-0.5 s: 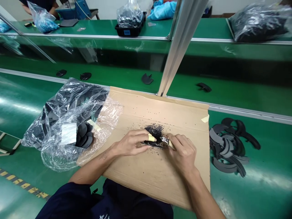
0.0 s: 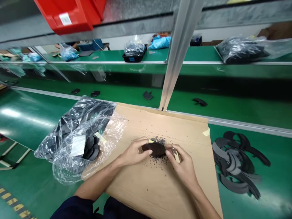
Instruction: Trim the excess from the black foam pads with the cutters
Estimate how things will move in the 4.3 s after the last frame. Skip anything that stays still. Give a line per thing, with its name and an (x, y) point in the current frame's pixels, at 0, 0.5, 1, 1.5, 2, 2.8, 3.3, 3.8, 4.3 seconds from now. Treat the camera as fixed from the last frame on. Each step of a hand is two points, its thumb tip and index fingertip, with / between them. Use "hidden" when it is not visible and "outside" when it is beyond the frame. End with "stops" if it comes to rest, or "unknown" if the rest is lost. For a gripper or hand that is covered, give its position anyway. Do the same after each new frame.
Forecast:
yellow-handled cutters: (176, 155) (174, 157) (175, 155) (178, 155) (173, 154) (173, 155) (174, 157) (169, 158) (170, 158)
round black foam pad: (154, 149) (153, 154) (125, 98) (119, 97) stops
notched black foam pad: (148, 96) (148, 96) (148, 96) (144, 96) (156, 149) (157, 149) (157, 153) stops
small oval black foam insert: hidden hidden hidden hidden hidden hidden (147, 136) (152, 146) (154, 146)
left hand: (154, 150)/(155, 149) (153, 148)/(155, 145) (137, 94)/(135, 91) (149, 89)/(146, 87) (146, 143)/(145, 139) (103, 118)/(102, 119) (144, 134)/(141, 133) (153, 147)/(157, 142) (154, 146)/(151, 139)
right hand: (168, 150)/(165, 147) (166, 153)/(165, 146) (170, 151)/(168, 146) (173, 151)/(170, 144) (163, 150)/(162, 149) (164, 150)/(162, 147) (164, 150)/(162, 151) (161, 152)/(160, 154) (161, 153)/(161, 157)

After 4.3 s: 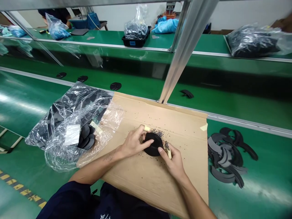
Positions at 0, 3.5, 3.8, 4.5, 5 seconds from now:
notched black foam pad: (153, 145) (150, 138) (144, 130) (151, 145) (150, 147)
left hand: (152, 138)/(150, 132) (155, 138)/(156, 132) (150, 128)/(150, 123) (153, 148)/(156, 142) (152, 149)/(156, 145)

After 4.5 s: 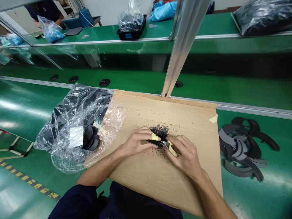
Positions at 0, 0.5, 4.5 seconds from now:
yellow-handled cutters: (170, 147) (170, 147) (176, 142)
notched black foam pad: (156, 143) (156, 145) (158, 133)
left hand: (159, 146)/(162, 140) (158, 147)/(162, 142) (160, 131)/(157, 129)
right hand: (167, 144)/(165, 139) (168, 145)/(165, 140) (166, 140)/(170, 129)

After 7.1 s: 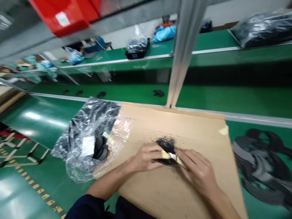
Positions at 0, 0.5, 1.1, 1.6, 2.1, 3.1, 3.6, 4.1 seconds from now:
yellow-handled cutters: (178, 159) (189, 160) (187, 166) (185, 166) (183, 166) (186, 155) (190, 155) (189, 155)
notched black foam pad: (166, 161) (163, 154) (163, 162) (143, 99) (130, 99) stops
notched black foam pad: (159, 93) (159, 93) (159, 93) (159, 93) (158, 94) (170, 167) (172, 164) (170, 163)
left hand: (170, 164)/(171, 156) (171, 158)/(168, 149) (165, 148)/(172, 155) (142, 99)/(142, 101) (157, 94)/(155, 92) (124, 128)/(125, 130) (112, 121)/(109, 119) (139, 131)/(140, 132)
right hand: (182, 158)/(175, 152) (176, 158)/(177, 151) (177, 160)/(176, 158) (181, 160)/(175, 154) (184, 160)/(176, 154) (174, 152)/(175, 153) (175, 151)/(177, 152) (176, 152)/(179, 153)

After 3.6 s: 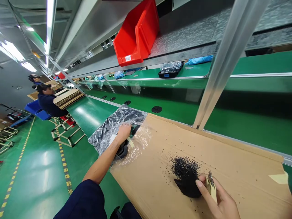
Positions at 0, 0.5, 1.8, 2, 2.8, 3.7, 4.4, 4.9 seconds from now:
yellow-handled cutters: (212, 188) (212, 187) (209, 190) (211, 189) (210, 189) (200, 193) (206, 201) (203, 196)
notched black foam pad: (188, 186) (187, 186) (187, 188) (188, 187) (188, 188) (188, 184) (184, 182) (181, 180)
small oval black foam insert: hidden (158, 146) (185, 177) (186, 175) (187, 179) hidden hidden hidden
left hand: (133, 129)/(131, 126) (158, 143)/(158, 144) (185, 176)/(187, 169) (184, 174)/(186, 169) (186, 179)/(193, 174) (184, 184)/(190, 182) (187, 187)/(190, 176) (188, 185)/(190, 176)
right hand: (194, 177)/(196, 179) (195, 176)/(198, 181) (195, 179)/(197, 184) (196, 178)/(197, 184) (196, 178)/(197, 183) (189, 183)/(190, 179) (194, 188)/(191, 186) (193, 187)/(191, 185)

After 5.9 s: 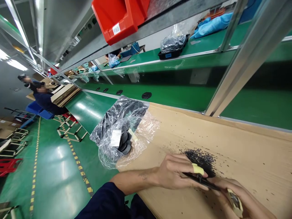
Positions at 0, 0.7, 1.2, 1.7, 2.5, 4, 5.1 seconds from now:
yellow-handled cutters: (235, 203) (235, 210) (234, 212) (239, 211) (220, 198) (220, 194) (221, 199)
notched black foam pad: (202, 181) (203, 186) (202, 188) (200, 184) (200, 188) (206, 180) (206, 194)
left hand: (211, 189)/(207, 174) (209, 192)/(212, 180) (209, 194)/(212, 184) (208, 191)/(211, 180) (204, 191)/(210, 185) (200, 175)/(202, 169) (203, 191)/(212, 187)
right hand: (215, 190)/(211, 184) (217, 194)/(212, 191) (216, 194)/(212, 192) (218, 192)/(216, 190) (221, 188)/(212, 180) (222, 191)/(208, 178) (225, 191)/(209, 178)

